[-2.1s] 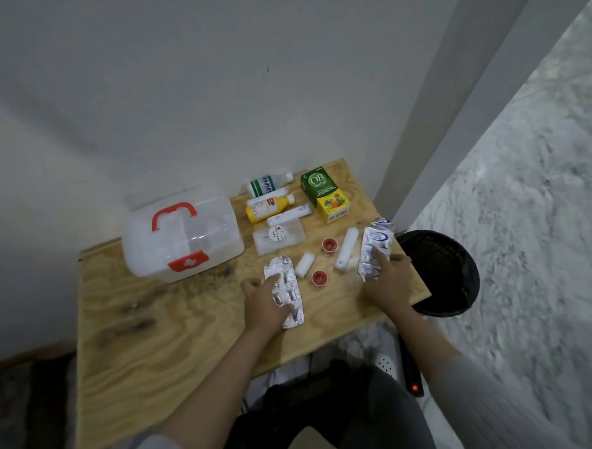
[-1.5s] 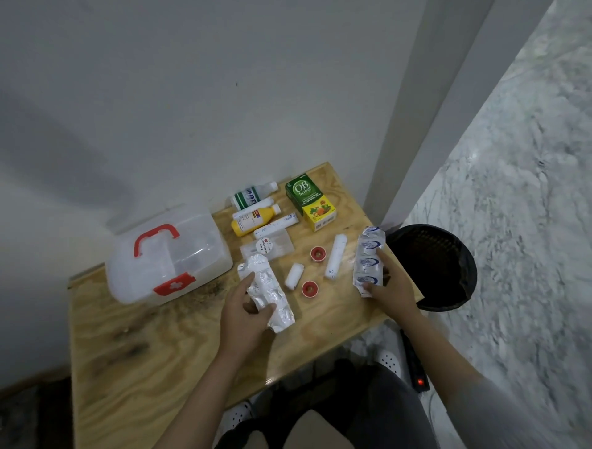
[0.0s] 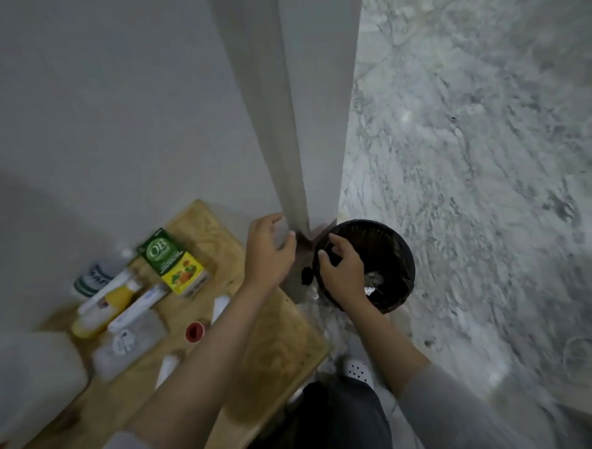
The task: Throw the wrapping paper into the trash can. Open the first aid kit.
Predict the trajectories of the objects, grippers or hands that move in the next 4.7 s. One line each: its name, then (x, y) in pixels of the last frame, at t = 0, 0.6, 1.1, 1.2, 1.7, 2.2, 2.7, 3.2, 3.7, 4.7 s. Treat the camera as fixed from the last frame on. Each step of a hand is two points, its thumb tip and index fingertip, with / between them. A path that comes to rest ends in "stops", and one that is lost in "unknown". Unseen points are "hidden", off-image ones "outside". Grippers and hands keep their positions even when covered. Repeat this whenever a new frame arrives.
white first aid kit with red handle: (35, 384) (35, 384) (31, 370) (27, 370) (14, 369) (9, 380) (0, 392) outside outside outside
left hand: (292, 228)/(281, 212) outside outside outside outside outside outside outside outside outside
right hand: (321, 250)/(330, 235) outside outside outside (9, 446)/outside outside outside outside outside outside

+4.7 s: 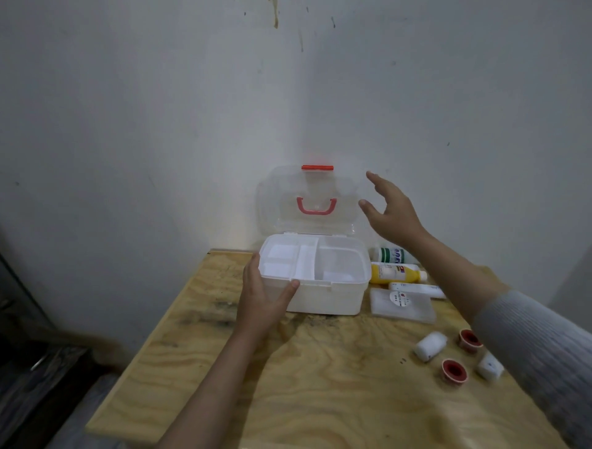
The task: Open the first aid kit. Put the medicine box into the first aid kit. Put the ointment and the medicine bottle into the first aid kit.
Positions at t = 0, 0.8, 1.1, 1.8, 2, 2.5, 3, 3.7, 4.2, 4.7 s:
green and yellow medicine box: hidden (464, 282) (447, 236) (333, 260) (332, 259) (322, 270) stops
flat clear case with round sticker: (402, 305) (402, 305) (402, 305) (402, 305) (402, 305) (402, 305) (402, 305) (403, 302) (413, 251) (337, 257)
left hand: (299, 279)/(262, 250) (287, 274)/(257, 254) (288, 274)/(258, 253) (290, 275)/(258, 255) (291, 274)/(258, 254) (291, 276)/(258, 255) stops
right hand: (362, 201)/(368, 174) (470, 302)/(475, 288) (459, 260)/(463, 244) (340, 257)/(336, 250) (338, 254)/(335, 248) (326, 273)/(328, 266) (379, 238)/(375, 232) (426, 325)/(423, 304) (434, 261)/(434, 243) (347, 260)/(351, 243)

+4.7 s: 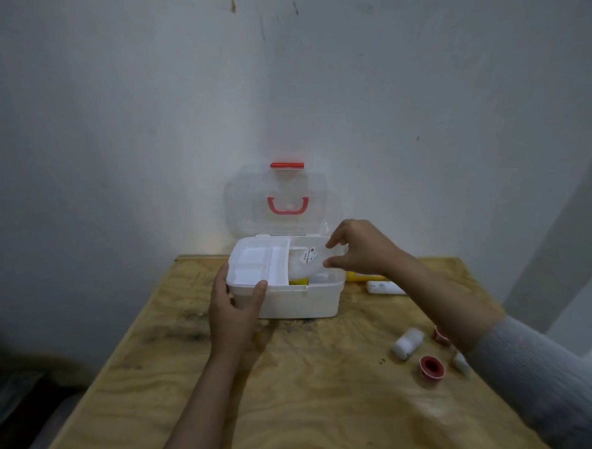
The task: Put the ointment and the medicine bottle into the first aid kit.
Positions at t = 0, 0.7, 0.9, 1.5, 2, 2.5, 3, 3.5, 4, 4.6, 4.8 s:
flat clear case with round sticker: (313, 260) (295, 264) stops
long white wrapped roll: (385, 288) (385, 288) (385, 288) (385, 288) (412, 293) (433, 296) (473, 320) (481, 328) (460, 300) (338, 239) (322, 256)
long white wrapped roll: (462, 363) (462, 363) (462, 363) (462, 363) (462, 363) (462, 363) (462, 363) (497, 352) (477, 319) (348, 250) (328, 265)
right hand: (323, 262)/(327, 244) (290, 271)/(295, 257) (293, 271)/(299, 254) (427, 294)/(420, 278) (415, 296)/(415, 290) (436, 296)/(436, 290) (483, 333)/(472, 321) (490, 357)/(490, 340) (474, 325)/(481, 307) (353, 247)/(346, 225) (335, 261)/(324, 242)

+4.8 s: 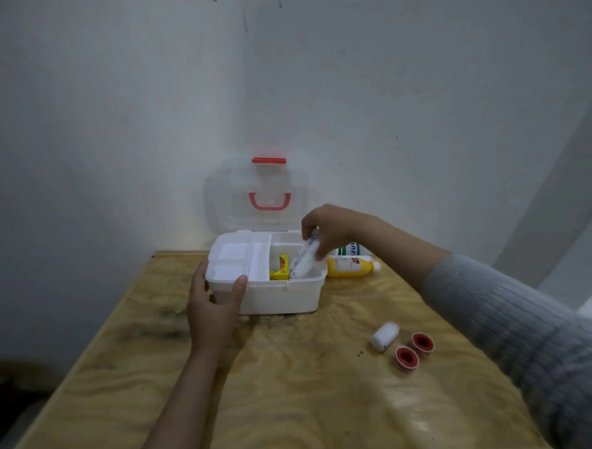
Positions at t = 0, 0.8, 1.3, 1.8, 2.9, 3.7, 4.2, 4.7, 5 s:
long white wrapped roll: (308, 259) (323, 251) (323, 251) (323, 251) (323, 251) (323, 251) (323, 251) (323, 251) hidden
yellow bottle with white cap: (352, 267) (352, 267) (352, 267) (367, 241) (310, 265) stops
white bottle with green label: (351, 249) (351, 249) (351, 249) (351, 249) (351, 249) (351, 249) (352, 247) (357, 213) (306, 240)
right hand: (316, 257)/(306, 238) (359, 243)/(362, 236) (374, 278)/(372, 265) (393, 232)/(394, 229) (315, 253)/(301, 246) (372, 248)/(378, 242) (363, 246)/(368, 240) (376, 212)/(382, 201) (326, 227)/(323, 210)

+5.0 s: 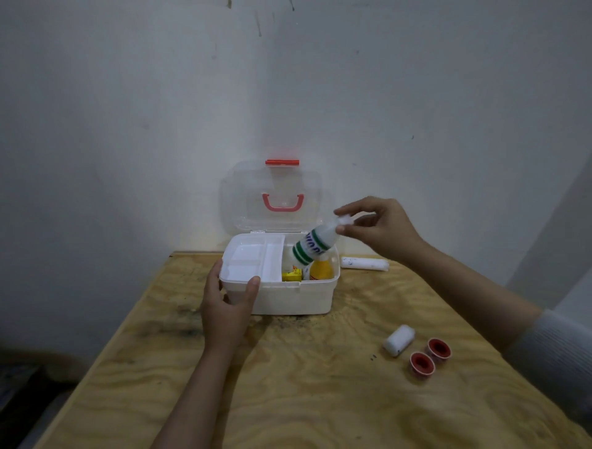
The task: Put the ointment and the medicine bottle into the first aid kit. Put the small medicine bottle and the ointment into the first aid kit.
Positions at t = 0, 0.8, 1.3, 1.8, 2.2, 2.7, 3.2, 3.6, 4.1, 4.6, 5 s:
white bottle with green label: (317, 242) (301, 270) stops
short white wrapped roll: (399, 341) (399, 341) (397, 341) (390, 322) (305, 254) (249, 267) (241, 271) stops
pair of red and white tape rolls: (430, 357) (430, 357) (430, 357) (430, 357) (430, 357) (430, 357) (430, 357) (430, 357) (422, 355) (418, 348) (360, 279)
left hand: (255, 279)/(222, 258) (255, 279)/(223, 258) (252, 278)/(222, 259) (253, 278)/(222, 258) (253, 278)/(221, 257) (257, 278)/(225, 258) (257, 280)/(224, 259) (257, 276)/(224, 257) (253, 275)/(227, 248) stops
right hand: (338, 228)/(335, 211) (313, 264)/(306, 251) (408, 337)/(394, 324) (401, 323)/(391, 315) (315, 256)/(309, 244) (257, 264)/(253, 254) (295, 249)/(290, 240) (423, 347)/(422, 333) (415, 371)/(414, 355) (408, 365)/(408, 356) (350, 298)/(353, 288)

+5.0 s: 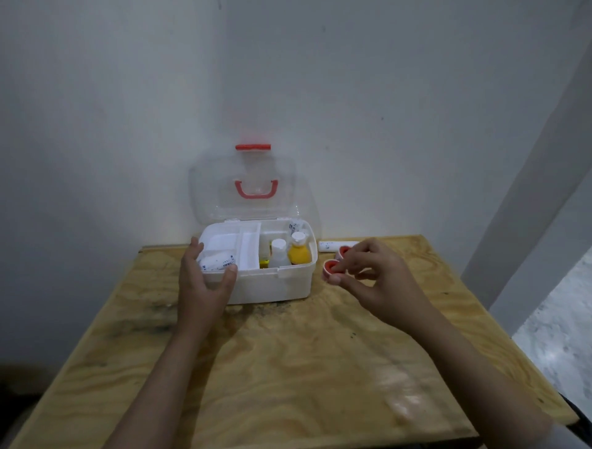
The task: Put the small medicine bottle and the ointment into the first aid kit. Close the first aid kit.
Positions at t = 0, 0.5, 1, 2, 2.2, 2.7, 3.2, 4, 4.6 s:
long white wrapped roll: (331, 246) (331, 246) (331, 246) (339, 246) (341, 246) (322, 212) (251, 239) (247, 250) (247, 250)
pair of red and white tape rolls: (338, 262) (229, 225) (214, 243) (221, 239) stops
right hand: (329, 280)/(332, 271) (219, 229)/(226, 227) (213, 239)/(215, 237) (355, 250)/(349, 245) (356, 250)/(350, 246) (341, 218)/(337, 208) (273, 219)/(259, 219) (261, 196)/(258, 183) (284, 196)/(289, 177)

